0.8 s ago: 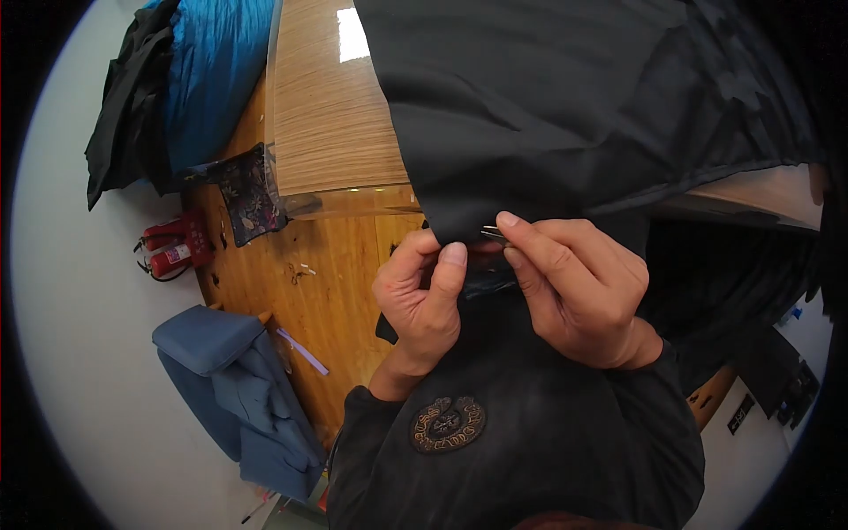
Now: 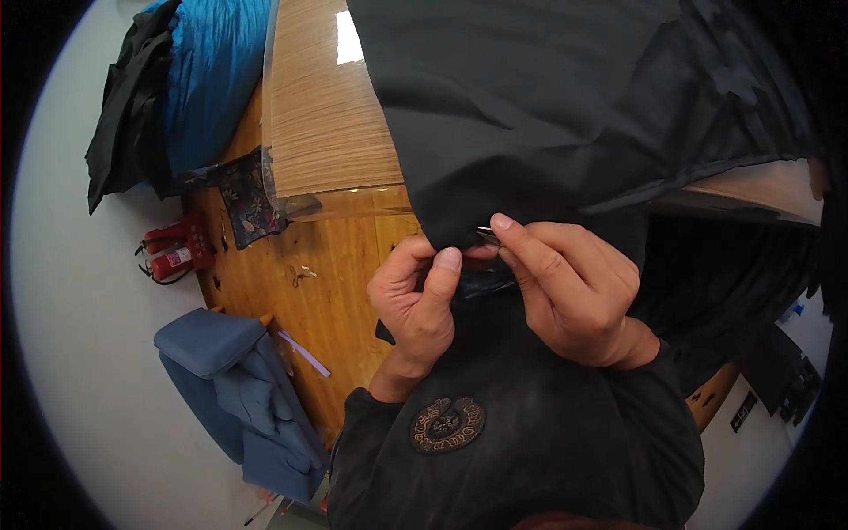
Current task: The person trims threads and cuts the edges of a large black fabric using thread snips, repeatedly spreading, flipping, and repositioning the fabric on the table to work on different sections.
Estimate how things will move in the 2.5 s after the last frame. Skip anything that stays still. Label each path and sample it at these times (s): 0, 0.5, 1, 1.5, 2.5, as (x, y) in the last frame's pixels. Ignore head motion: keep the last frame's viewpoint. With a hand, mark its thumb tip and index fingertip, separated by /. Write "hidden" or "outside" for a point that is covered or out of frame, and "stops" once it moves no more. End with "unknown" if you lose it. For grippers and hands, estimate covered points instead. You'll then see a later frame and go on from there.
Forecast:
large black fabric: (563, 113) (564, 116) (567, 118) (570, 119) (576, 129)
small metal thread snips: (493, 237) (494, 239) (496, 245) (491, 239) (475, 272)
left hand: (447, 257)/(459, 238) (456, 262)/(470, 247) (464, 256)/(475, 226) (482, 259)/(492, 236) (457, 275)/(465, 264)
right hand: (520, 248)/(507, 219) (517, 251)/(507, 219) (520, 257)/(514, 228) (517, 253)/(507, 226) (502, 279)/(488, 254)

